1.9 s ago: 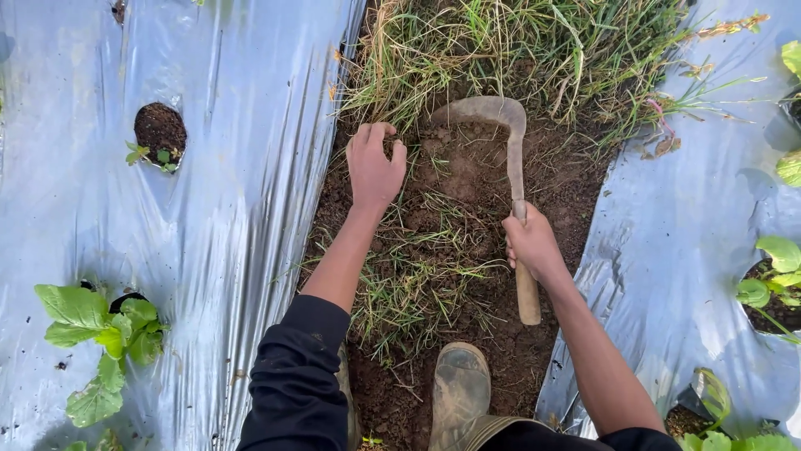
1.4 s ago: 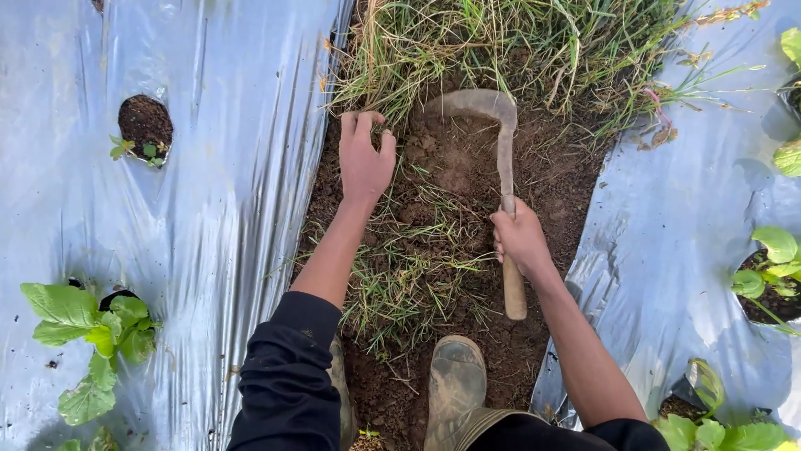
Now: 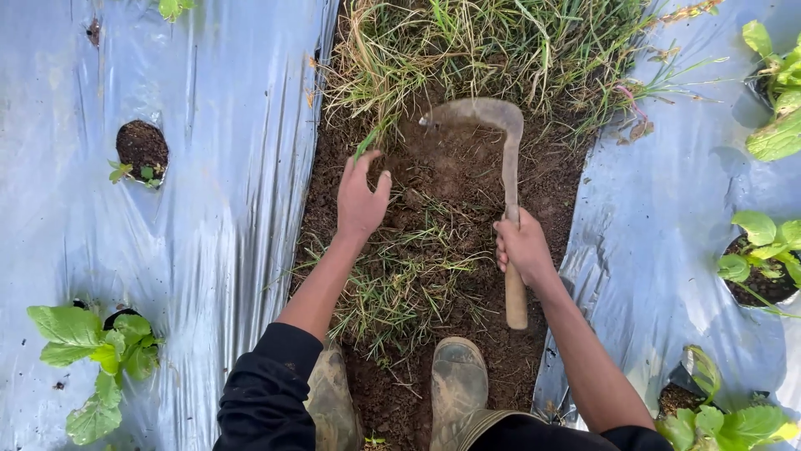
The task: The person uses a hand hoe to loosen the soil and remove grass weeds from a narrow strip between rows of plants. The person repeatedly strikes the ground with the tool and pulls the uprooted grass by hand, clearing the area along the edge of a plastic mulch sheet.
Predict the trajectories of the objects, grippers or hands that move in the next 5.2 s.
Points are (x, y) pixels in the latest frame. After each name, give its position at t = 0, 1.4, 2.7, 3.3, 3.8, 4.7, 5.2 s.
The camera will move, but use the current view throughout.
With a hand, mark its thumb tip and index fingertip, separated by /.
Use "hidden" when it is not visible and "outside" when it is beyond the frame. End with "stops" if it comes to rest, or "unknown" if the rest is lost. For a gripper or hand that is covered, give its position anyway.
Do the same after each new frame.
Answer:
curved hand hoe with wooden handle: (509, 178) (495, 151) (538, 169) (490, 153) (476, 158) (469, 173) (465, 171)
handful of green and dry grass: hidden hidden (357, 76) (383, 100) (371, 109) stops
left hand: (387, 174)/(382, 154) (358, 163)/(357, 151) (360, 116)/(367, 103) (391, 119)/(383, 109) (373, 135)/(370, 121) stops
right hand: (498, 225)/(496, 225) (485, 199)/(482, 199) (515, 217)/(520, 217) (475, 193)/(476, 199) (453, 205)/(450, 204) (455, 209)/(456, 211) (448, 211)/(449, 213)

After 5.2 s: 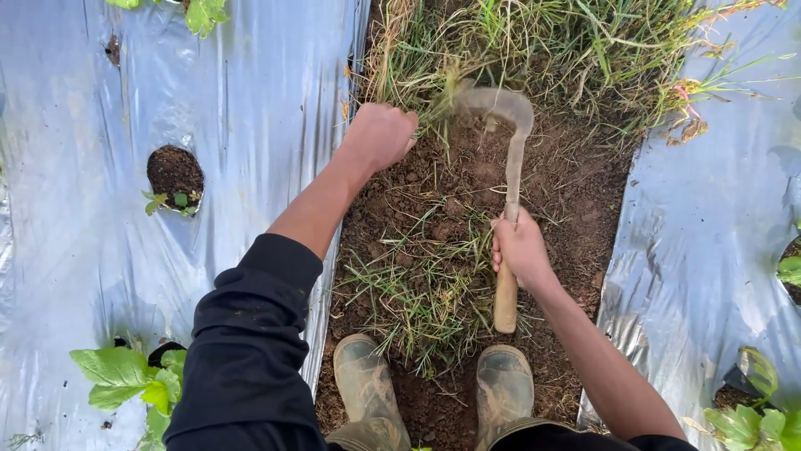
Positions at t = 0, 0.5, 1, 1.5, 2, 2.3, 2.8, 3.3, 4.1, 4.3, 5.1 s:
curved hand hoe with wooden handle: (513, 182) (509, 181) (511, 181) (537, 171) (562, 157) (536, 168) (549, 160) (566, 157) (565, 188) (567, 185) (564, 260)
handful of green and dry grass: (405, 119) (404, 121) (412, 125) (412, 125) (417, 129) (416, 131) (416, 129) (407, 142) (459, 242) (463, 258) (486, 265)
left hand: (406, 138)/(406, 127) (409, 138)/(403, 133) (416, 144)/(405, 136) (416, 149)/(406, 139) (419, 152)/(406, 146) (417, 153)/(408, 146) (418, 153)/(407, 144) (411, 160)/(399, 150) (445, 256)/(442, 252) (457, 280)/(442, 265) (451, 252)/(434, 214)
right hand: (496, 224)/(498, 226) (495, 224)/(491, 224) (499, 226)/(497, 229) (520, 221)/(516, 221) (537, 209)/(531, 209) (526, 220)/(522, 221) (532, 208)/(529, 213) (542, 204)/(542, 208) (543, 231)/(547, 236) (543, 228)/(547, 232) (580, 308)/(572, 308)

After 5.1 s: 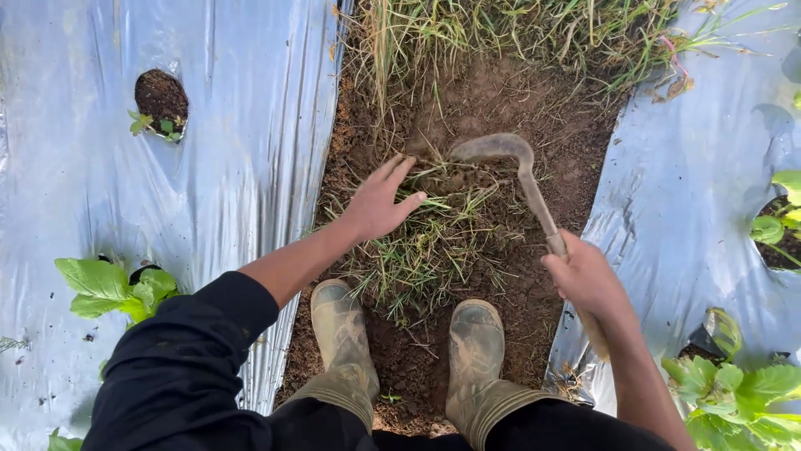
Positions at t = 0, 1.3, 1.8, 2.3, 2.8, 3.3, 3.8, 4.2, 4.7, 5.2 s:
curved hand hoe with wooden handle: (541, 213) (546, 141) (573, 109) (503, 138) (553, 144) (528, 213) (565, 124) (520, 212) (577, 161) (540, 221)
left hand: (426, 193)/(414, 159) (428, 105)/(419, 101) (423, 81)/(418, 82) (421, 89)/(418, 93) (454, 187)/(451, 183) (464, 114)/(475, 85) (472, 182)/(468, 167) (453, 147)/(454, 141) (478, 203)/(475, 184) (460, 167)/(467, 151)
right hand: (552, 260)/(545, 261) (523, 190)/(526, 188) (522, 149)/(527, 150) (482, 173)/(486, 177) (529, 179)/(532, 184) (531, 260)/(527, 265) (548, 155)/(541, 168) (519, 243)/(521, 243) (556, 190)/(546, 203) (541, 262)/(538, 269)

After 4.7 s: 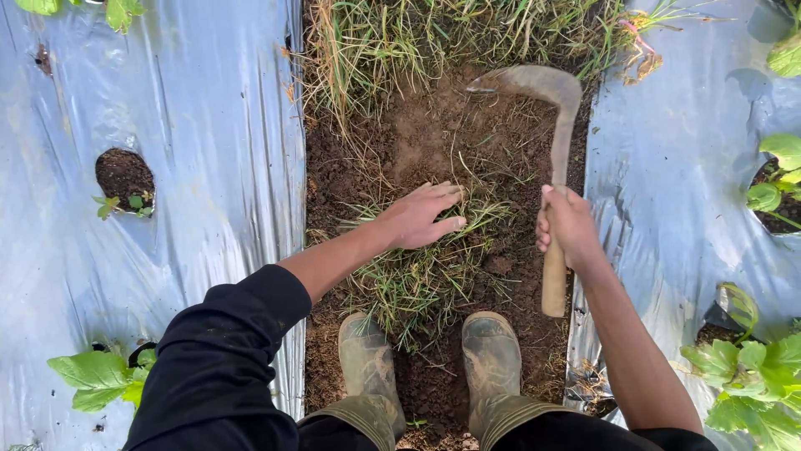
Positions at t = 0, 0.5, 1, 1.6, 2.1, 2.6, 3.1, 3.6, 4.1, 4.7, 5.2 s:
curved hand hoe with wooden handle: (559, 158) (533, 224) (524, 129) (479, 102) (484, 105) (483, 117) (497, 125) (497, 115) (539, 83) (482, 105) (487, 105)
small tuft of green grass: hidden hidden hidden (387, 33) (393, 45) (391, 46) (381, 54) stops
left hand: (467, 220)/(461, 198) (442, 184)/(447, 165) (466, 210)/(456, 204) (395, 68)/(397, 40) (390, 60)/(388, 78) (384, 71)/(384, 64) (382, 75)/(380, 69) stops
right hand: (544, 190)/(536, 205) (542, 267)/(540, 273) (511, 164)/(510, 173) (460, 130)/(464, 137) (461, 144)/(462, 147) (462, 155)/(463, 159) (477, 161)/(479, 165) (471, 153)/(472, 156) (496, 130)/(496, 133) (467, 144)/(468, 148) (471, 143)/(472, 147)

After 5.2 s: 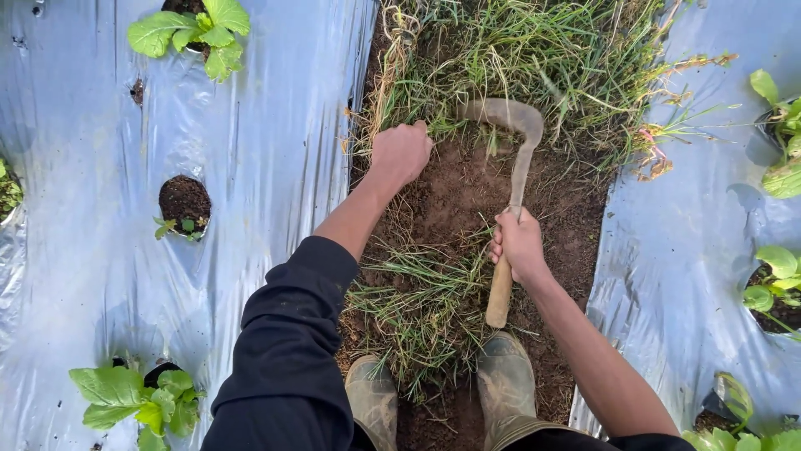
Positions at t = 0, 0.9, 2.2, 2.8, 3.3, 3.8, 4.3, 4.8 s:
curved hand hoe with wooden handle: (518, 185) (510, 178) (519, 163) (535, 154) (512, 189) (514, 235) (517, 189) (523, 197)
small tuft of green grass: (424, 129) (428, 134) (428, 136) (428, 137) (430, 141) (430, 156) (422, 151) (421, 151)
left hand: (426, 143)/(420, 137) (429, 149)/(424, 141) (428, 151)/(422, 151) (428, 151)/(422, 148) (429, 157)/(424, 157) (427, 165)/(426, 171) (419, 159)/(414, 164) (421, 159)/(412, 162)
right hand: (500, 215)/(500, 219) (492, 209)/(493, 213) (502, 197)/(502, 203) (508, 189)/(507, 195) (495, 221)/(498, 226) (506, 270)/(504, 274) (503, 223)/(506, 228) (506, 231)/(505, 233)

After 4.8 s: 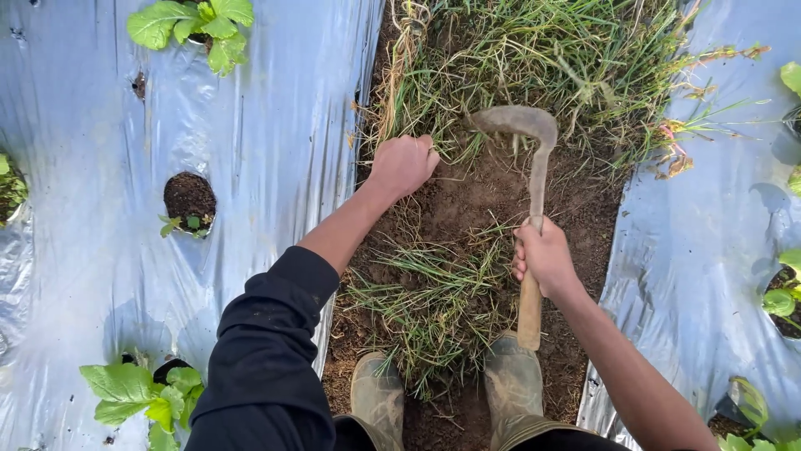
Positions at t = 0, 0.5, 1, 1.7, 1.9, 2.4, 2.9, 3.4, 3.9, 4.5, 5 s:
curved hand hoe with wooden handle: (537, 195) (539, 172) (542, 205) (543, 226) (555, 206) (546, 169) (507, 194) (508, 191) (527, 202) (529, 225) (504, 188)
small tuft of green grass: (432, 147) (434, 156) (423, 161) (442, 190) (460, 220) (452, 219) stops
left hand: (432, 155)/(423, 158) (431, 163)/(428, 169) (419, 169)/(417, 171) (428, 190)/(430, 190) (448, 230)/(458, 225) (434, 204)/(425, 189) (424, 174)/(419, 153) (390, 146)/(403, 107) (381, 154)/(387, 114) (379, 156)/(385, 118) (365, 160)/(382, 118)
right hand: (519, 231)/(518, 233) (524, 213)/(523, 215) (529, 244)/(532, 248) (542, 267)/(539, 268) (549, 249)/(549, 252) (514, 198)/(515, 206) (492, 227)/(493, 231) (494, 229)/(500, 236) (514, 239)/(515, 245) (526, 263)/(532, 272) (500, 227)/(497, 231)

